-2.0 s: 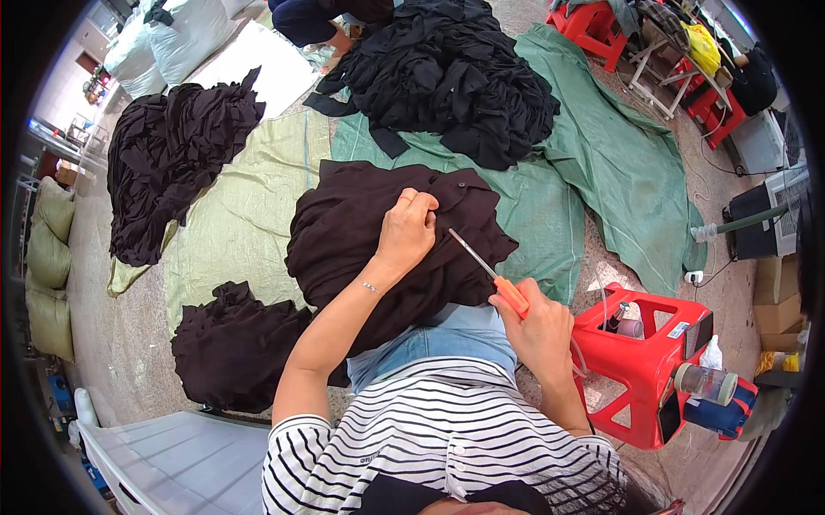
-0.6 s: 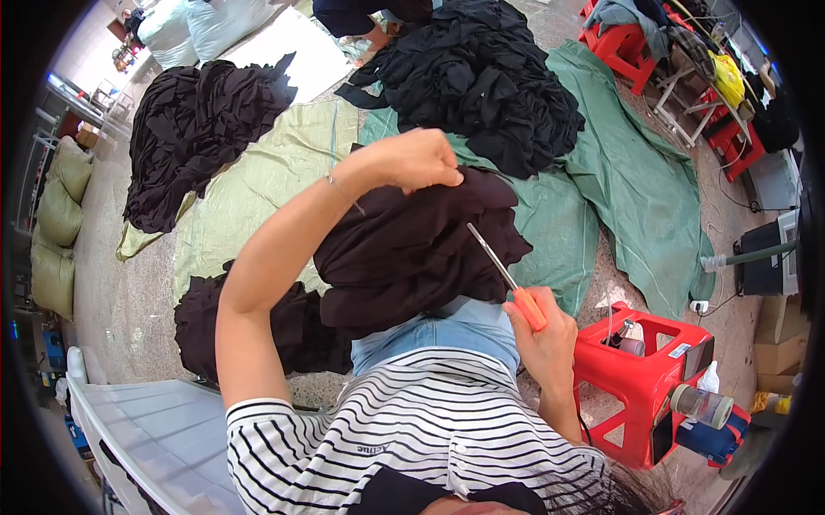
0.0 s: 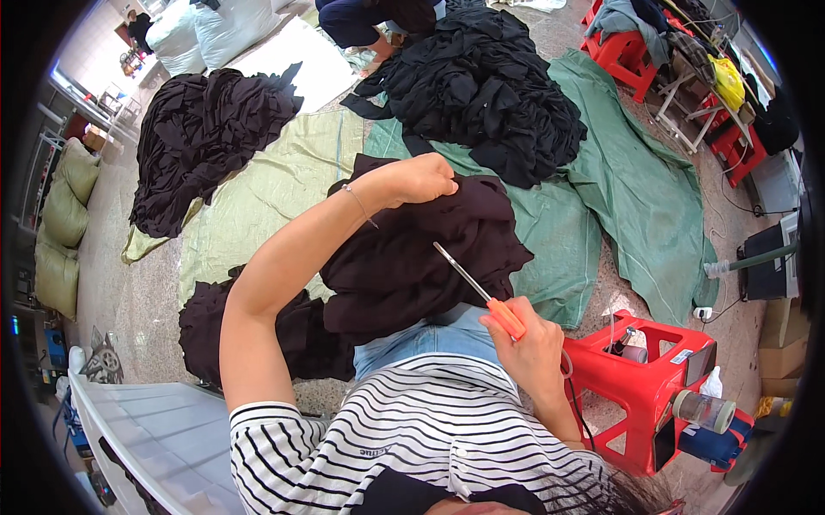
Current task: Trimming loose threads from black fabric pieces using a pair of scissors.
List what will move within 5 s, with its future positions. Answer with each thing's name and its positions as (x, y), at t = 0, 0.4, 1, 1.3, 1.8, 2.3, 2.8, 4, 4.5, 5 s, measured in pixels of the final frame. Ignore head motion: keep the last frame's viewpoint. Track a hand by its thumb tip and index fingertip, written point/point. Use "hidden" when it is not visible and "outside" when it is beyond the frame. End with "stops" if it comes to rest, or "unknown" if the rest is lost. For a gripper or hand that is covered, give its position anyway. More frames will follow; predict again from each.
orange-handled trimming tool with metal shaft: (492, 303) (498, 299) (553, 274) (580, 266) (582, 258) (562, 209) (553, 235) (656, 257) (719, 280) (512, 151)
dark brown-black garment: (425, 241) (425, 245) (426, 250) (435, 247) (301, 211) (121, 290) (242, 322) stops
dark brown-black garment: hidden hidden hidden hidden hidden (419, 250) (419, 250) (455, 257) (447, 372) (423, 271)
left hand: (452, 190)/(434, 200) (443, 205)/(438, 214) (469, 216)/(452, 192) (479, 204)/(469, 198) (245, 144)/(251, 133) unknown
right hand: (484, 318)/(504, 309) (488, 315)/(509, 311) (538, 285)/(552, 283) (565, 275)/(576, 272) (570, 265)/(577, 252) (551, 220)/(562, 209) (541, 249)/(552, 240) (631, 239)/(643, 231) (715, 260)/(728, 253) (501, 175)/(514, 157)

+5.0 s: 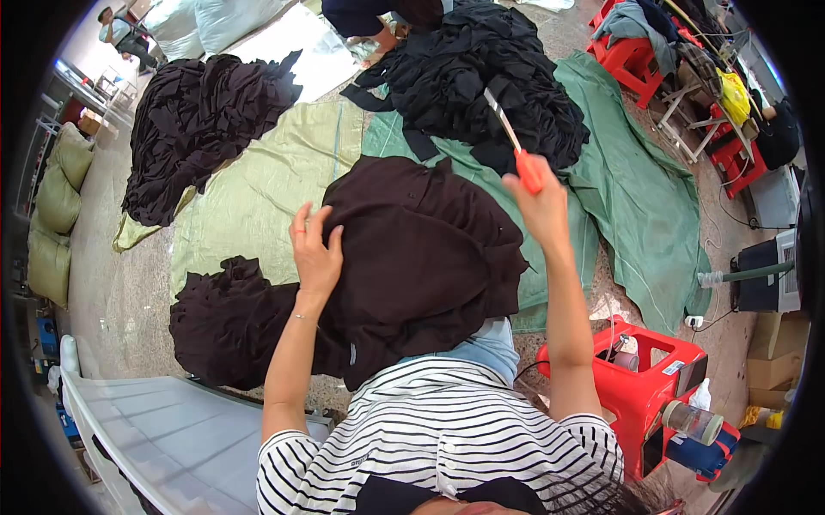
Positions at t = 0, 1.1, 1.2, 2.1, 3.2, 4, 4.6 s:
orange-handled trimming tool with metal shaft: (521, 154) (482, 253) (479, 251) (500, 227) (512, 257) (517, 259) (508, 278)
dark brown-black garment: (419, 270) (416, 273) (416, 275) (419, 274) (413, 254) (416, 255) (416, 267)
left hand: (337, 228)/(326, 208) (405, 213)/(405, 205) (403, 211)/(405, 205) (427, 194)/(429, 187) (432, 284)/(441, 258) (432, 253)/(443, 238) (434, 224)/(425, 224)
right hand: (508, 178)/(522, 161) (486, 270)/(507, 267) (485, 272)/(510, 269) (503, 248)/(525, 245) (507, 274)/(522, 272) (511, 276)/(527, 274) (501, 297)/(517, 291)

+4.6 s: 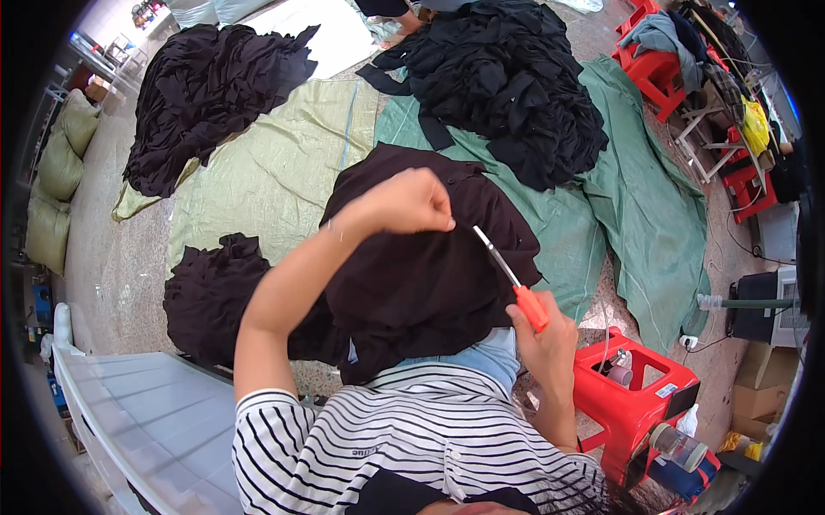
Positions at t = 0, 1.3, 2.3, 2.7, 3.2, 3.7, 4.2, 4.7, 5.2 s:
orange-handled trimming tool with metal shaft: (520, 290) (515, 314) (608, 290) (588, 287) (603, 269) (584, 222) (574, 238) (573, 246) (548, 243)
dark brown-black garment: (423, 264) (426, 262) (433, 218) (438, 243) (270, 154) (81, 266) (237, 317) stops
left hand: (447, 224)/(438, 223) (465, 215)/(462, 215) (356, 90)/(394, 98) (480, 177)/(463, 157) (167, 88)/(176, 84) unknown
right hand: (511, 309)/(527, 303) (507, 329)/(525, 326) (591, 301)/(598, 303) (572, 297)/(581, 295) (584, 273)/(597, 259) (562, 233)/(581, 216) (560, 249)/(569, 243) (559, 258)/(568, 253) (543, 259)/(553, 254)

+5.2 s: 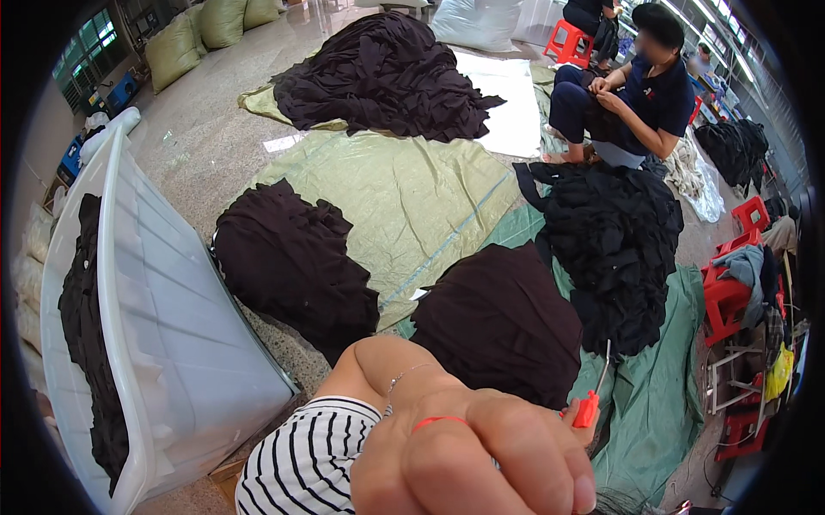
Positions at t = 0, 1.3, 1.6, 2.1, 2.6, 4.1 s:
orange-handled trimming tool with metal shaft: (592, 397) (582, 427) (568, 407) (641, 442) (702, 406) (547, 397)
dark brown-black garment: (500, 322) (517, 346) (518, 347) (538, 358) (558, 394) (496, 350)
left hand: outside (505, 373)/(522, 359) (502, 340)/(516, 339) (492, 308)/(521, 304) (489, 323)/(492, 308) (547, 317)/(552, 316)
right hand: (582, 404)/(588, 407) (565, 429)/(584, 427) (544, 421)/(581, 402) (633, 438)/(654, 434) (692, 403)/(715, 396) (534, 402)/(545, 412)

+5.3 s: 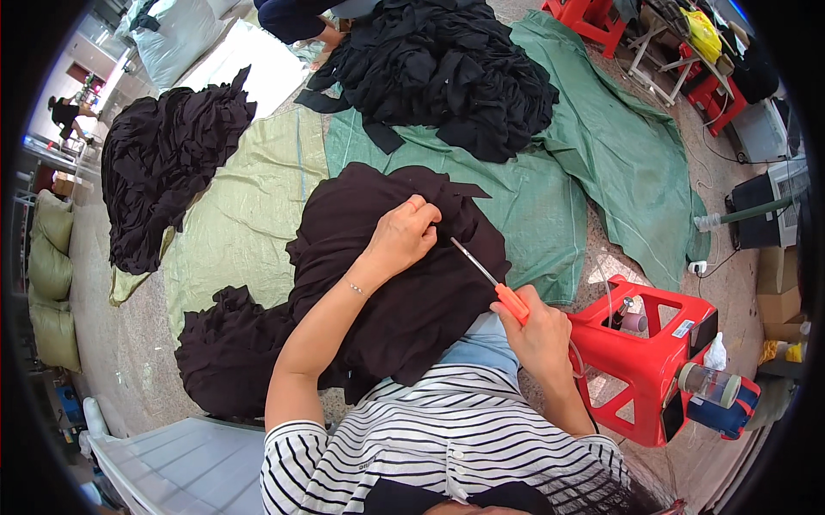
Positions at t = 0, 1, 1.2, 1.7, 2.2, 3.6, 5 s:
orange-handled trimming tool with metal shaft: (500, 288) (511, 290) (508, 296) (473, 311) (473, 307) (582, 264) (543, 201)
dark brown-black garment: (400, 277) (399, 283) (401, 280) (397, 274) (395, 272) (387, 250) (184, 343)
left hand: (432, 227)/(434, 219) (413, 269)/(417, 256) (414, 253)/(410, 244) (412, 222)/(394, 225) (412, 207)/(396, 201) (501, 274)/(514, 220) (97, 422)/(100, 416)
right hand: (495, 305)/(520, 304) (503, 305)/(520, 300) (499, 312)/(517, 305) (465, 329)/(488, 320) (464, 325)/(486, 316) (570, 274)/(581, 273) (529, 216)/(545, 196)

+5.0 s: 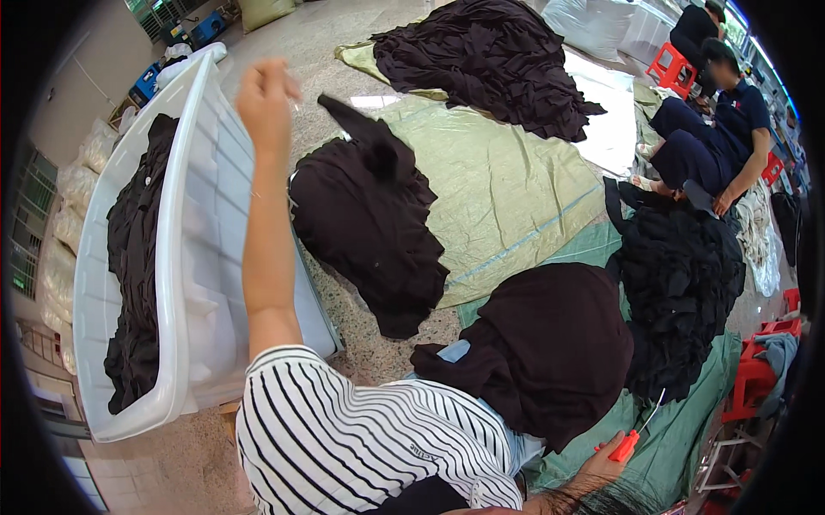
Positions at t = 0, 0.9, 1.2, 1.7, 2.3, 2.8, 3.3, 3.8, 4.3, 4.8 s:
orange-handled trimming tool with metal shaft: (633, 435) (612, 438) (606, 442) (586, 436) (586, 447) outside hidden (641, 422) (552, 421) (554, 410)
dark brown-black garment: (370, 152) (370, 207) stops
dark brown-black garment: (548, 350) (548, 350) (548, 350) (552, 352) (558, 336) (585, 368) (597, 409) (564, 344) (562, 345) (558, 344)
left hand: (276, 62)/(286, 67) (517, 334)/(517, 321) (504, 380)/(514, 355) (514, 342)/(522, 338) (544, 386)/(559, 359) (534, 352)/(547, 338) (570, 344)/(585, 320) (558, 336)/(572, 328) (573, 335)/(589, 341) (570, 332)/(578, 331)
right hand: (623, 432)/(633, 434) (600, 439)/(613, 437) (594, 441)/(601, 442) (574, 433)/(593, 435) (579, 442)/(598, 436) outside unknown

